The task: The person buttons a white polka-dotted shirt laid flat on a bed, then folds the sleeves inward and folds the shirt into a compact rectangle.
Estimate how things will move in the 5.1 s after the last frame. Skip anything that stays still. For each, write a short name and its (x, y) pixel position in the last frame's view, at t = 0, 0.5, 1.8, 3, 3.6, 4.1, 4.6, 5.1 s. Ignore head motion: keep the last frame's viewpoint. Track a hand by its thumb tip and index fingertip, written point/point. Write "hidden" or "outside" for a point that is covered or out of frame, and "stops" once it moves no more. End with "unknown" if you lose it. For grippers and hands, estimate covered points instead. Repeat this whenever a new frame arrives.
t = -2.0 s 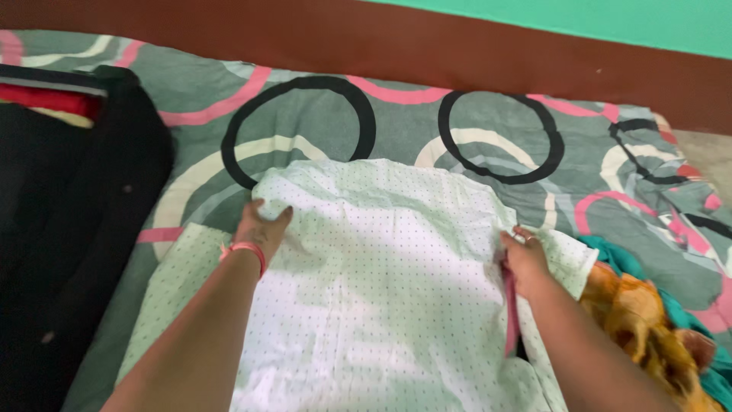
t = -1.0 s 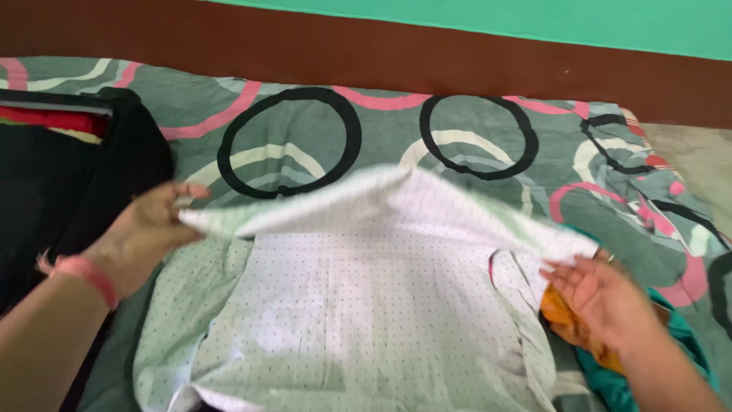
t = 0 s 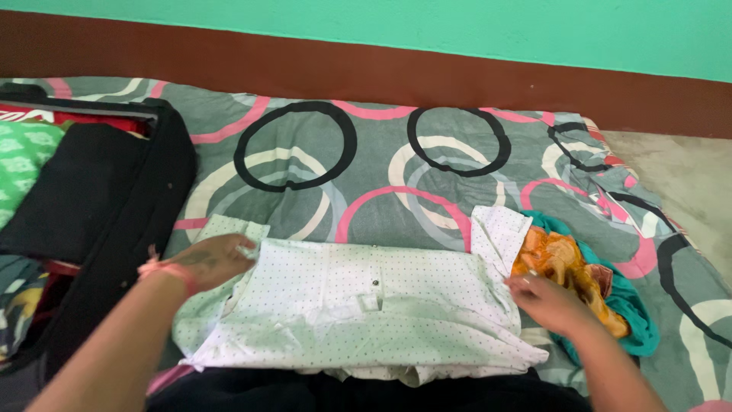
white polka-dotted shirt: (366, 307) (366, 302) (382, 227) (372, 274) stops
left hand: (252, 266)/(249, 252) (325, 353)/(324, 288) (294, 153)/(283, 146) (320, 300)/(308, 274) (375, 260)/(371, 228) (371, 267)/(365, 241) stops
right hand: (513, 293)/(506, 286) (439, 325)/(435, 309) (510, 179)/(517, 177) (486, 278)/(483, 270) (480, 211)/(494, 216) (645, 216)/(649, 199) (670, 243)/(674, 229) (676, 263)/(676, 247)

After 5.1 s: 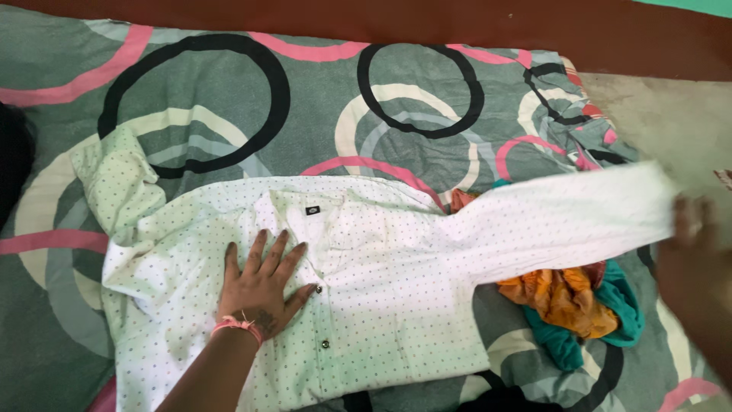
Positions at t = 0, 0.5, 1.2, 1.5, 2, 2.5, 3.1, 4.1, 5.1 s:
white polka-dotted shirt: (309, 295) (304, 292) (301, 293) (294, 332) (302, 308) (302, 289) (297, 290) (305, 291) (305, 290)
left hand: (312, 287)/(301, 244) (310, 286)/(300, 241) (314, 250)/(296, 229) (189, 195)/(228, 212) (222, 293)/(170, 265) (239, 300)/(227, 284) (244, 295)/(228, 293) (239, 288)/(214, 267) (237, 309)/(243, 280)
right hand: (665, 249)/(664, 228) (652, 256)/(656, 257) (609, 151)/(664, 127) (257, 272)/(276, 186) (424, 279)/(424, 263) (426, 218)/(422, 214) (430, 195)/(421, 184) (458, 319)/(458, 283) (450, 211)/(443, 208)

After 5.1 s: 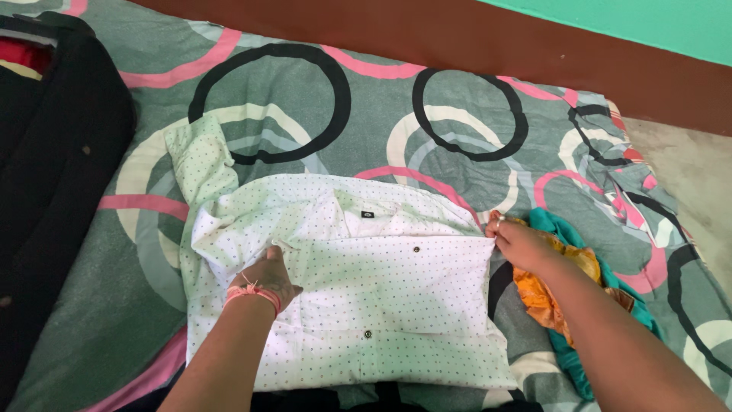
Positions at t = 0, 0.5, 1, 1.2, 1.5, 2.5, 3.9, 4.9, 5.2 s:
left hand: (282, 296)/(290, 271) (300, 286)/(274, 258) (280, 260)/(271, 252) (275, 256)/(268, 249) (253, 222)/(243, 205) (112, 116)/(130, 121) (232, 288)/(215, 279) (212, 291)/(206, 294) (204, 233)/(206, 228)
right hand: (492, 232)/(485, 229) (503, 233)/(492, 227) (424, 240)/(425, 212) (447, 239)/(459, 211) (409, 343)/(423, 296) (349, 372)/(365, 312) (390, 304)/(398, 266) (434, 266)/(448, 233) (374, 333)/(378, 294)

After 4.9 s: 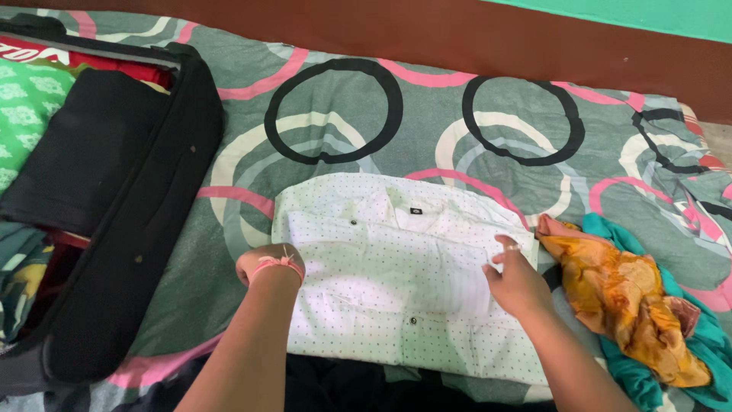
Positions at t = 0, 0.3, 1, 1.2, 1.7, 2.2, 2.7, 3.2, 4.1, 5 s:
white polka-dotted shirt: (409, 280) (405, 277) (415, 288) (420, 287) (417, 278) (399, 273) (400, 263) stops
left hand: (287, 272)/(282, 275) (283, 223)/(285, 220) (301, 217)/(299, 210) (305, 214)/(300, 212) (288, 189)/(282, 177) (367, 169)/(342, 128) (282, 285)/(279, 228) (270, 279)/(276, 230) (296, 284)/(272, 271) (258, 278)/(244, 258)
right hand: (482, 263)/(497, 233) (421, 317)/(426, 283) (294, 358)/(298, 318) (283, 337)/(292, 313) (287, 343)/(277, 313) (462, 313)/(468, 288) (461, 296)/(465, 288) (486, 288)/(480, 270) (460, 295)/(468, 267) (465, 300)/(476, 268)

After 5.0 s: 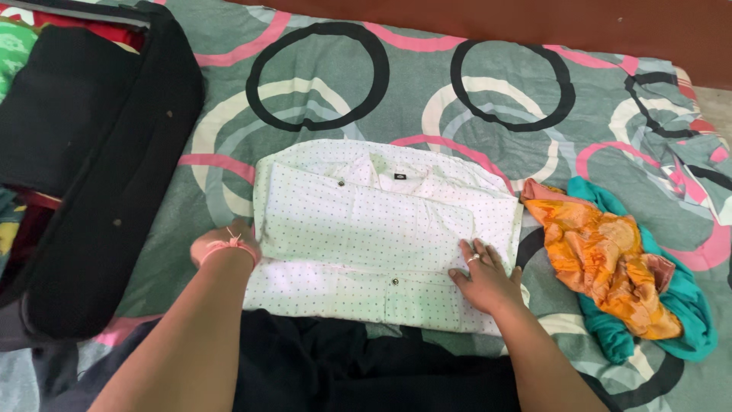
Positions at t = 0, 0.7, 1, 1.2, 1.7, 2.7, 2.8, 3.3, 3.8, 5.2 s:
white polka-dotted shirt: (384, 238) (388, 239) (388, 239) (387, 238) (388, 241) (386, 261) (388, 280) (390, 254) (382, 228) (385, 231)
left hand: (246, 247)/(233, 227) (306, 282)/(304, 242) (306, 272)/(302, 238) (307, 268)/(303, 236) (309, 321)/(320, 259) (222, 299)/(221, 293) (216, 317)/(213, 309) (258, 204)/(252, 195) (294, 191)/(276, 165) (367, 216)/(357, 172)
right hand: (452, 273)/(464, 243) (516, 267)/(531, 261) (512, 282)/(527, 278) (517, 288)/(530, 286) (461, 326)/(463, 267) (545, 344)/(544, 324) (555, 364)/(551, 354) (537, 249)/(536, 248) (475, 245)/(483, 225) (424, 252)/(440, 214)

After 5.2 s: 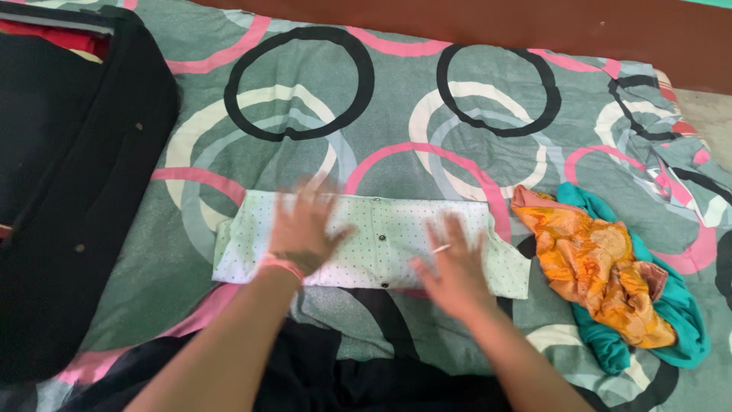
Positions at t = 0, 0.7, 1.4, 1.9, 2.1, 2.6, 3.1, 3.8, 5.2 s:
white polka-dotted shirt: (373, 243) (368, 239) (360, 208) (377, 226) (379, 222) (369, 266) (364, 265) (358, 256) (358, 249)
left hand: (354, 229)/(340, 181) (274, 258)/(291, 240) (291, 15)/outside (371, 242)/(329, 236) (385, 288)/(338, 267) (339, 349)/(346, 326) (342, 346)/(364, 330) (404, 333)/(394, 272) (370, 375)/(360, 348)
right hand: (415, 263)/(430, 222) (478, 282)/(467, 254) (463, 281)/(459, 277) (454, 290)/(460, 264) (456, 285)/(459, 259) (461, 360)/(436, 340) (459, 337)/(434, 325) (437, 320)/(435, 279) (418, 304)/(439, 312)

